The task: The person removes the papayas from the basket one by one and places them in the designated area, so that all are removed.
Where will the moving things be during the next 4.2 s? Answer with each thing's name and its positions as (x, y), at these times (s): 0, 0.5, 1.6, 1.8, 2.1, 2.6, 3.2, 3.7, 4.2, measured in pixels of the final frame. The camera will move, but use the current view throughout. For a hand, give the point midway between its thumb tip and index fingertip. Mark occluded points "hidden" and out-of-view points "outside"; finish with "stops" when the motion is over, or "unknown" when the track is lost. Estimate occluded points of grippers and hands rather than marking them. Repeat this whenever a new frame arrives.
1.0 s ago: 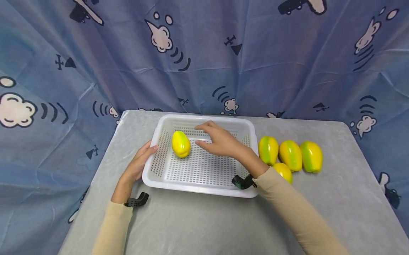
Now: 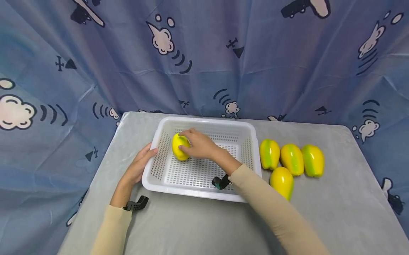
yellow-green papaya: (181, 147) (180, 146) (178, 149) (178, 149) (179, 147) (179, 145) (186, 145) (193, 146) (199, 149)
right hand: (186, 141) (185, 141) (183, 146) (183, 146) (184, 145) (185, 143) (191, 144) (198, 144) (204, 148)

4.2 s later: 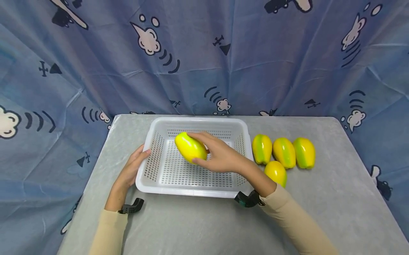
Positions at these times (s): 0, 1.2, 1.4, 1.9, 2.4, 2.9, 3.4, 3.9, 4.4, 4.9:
yellow-green papaya: (191, 148) (210, 149) (214, 149) (223, 150) (233, 150) (245, 152) (257, 154) (268, 157) (280, 161) (286, 165)
right hand: (196, 147) (217, 148) (222, 148) (231, 148) (241, 149) (252, 151) (264, 154) (277, 156) (288, 161) (293, 164)

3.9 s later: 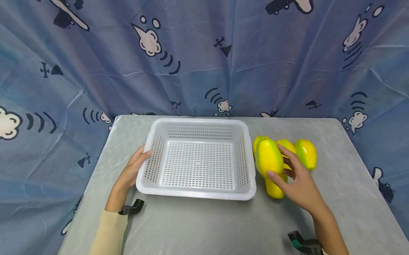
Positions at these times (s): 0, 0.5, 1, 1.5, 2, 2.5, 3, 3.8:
yellow-green papaya: (269, 159) (280, 163) (287, 167) (299, 172) (304, 177) (302, 180) (303, 181) (303, 185)
right hand: (278, 158) (288, 163) (294, 166) (307, 170) (311, 172) (310, 176) (311, 178) (313, 180)

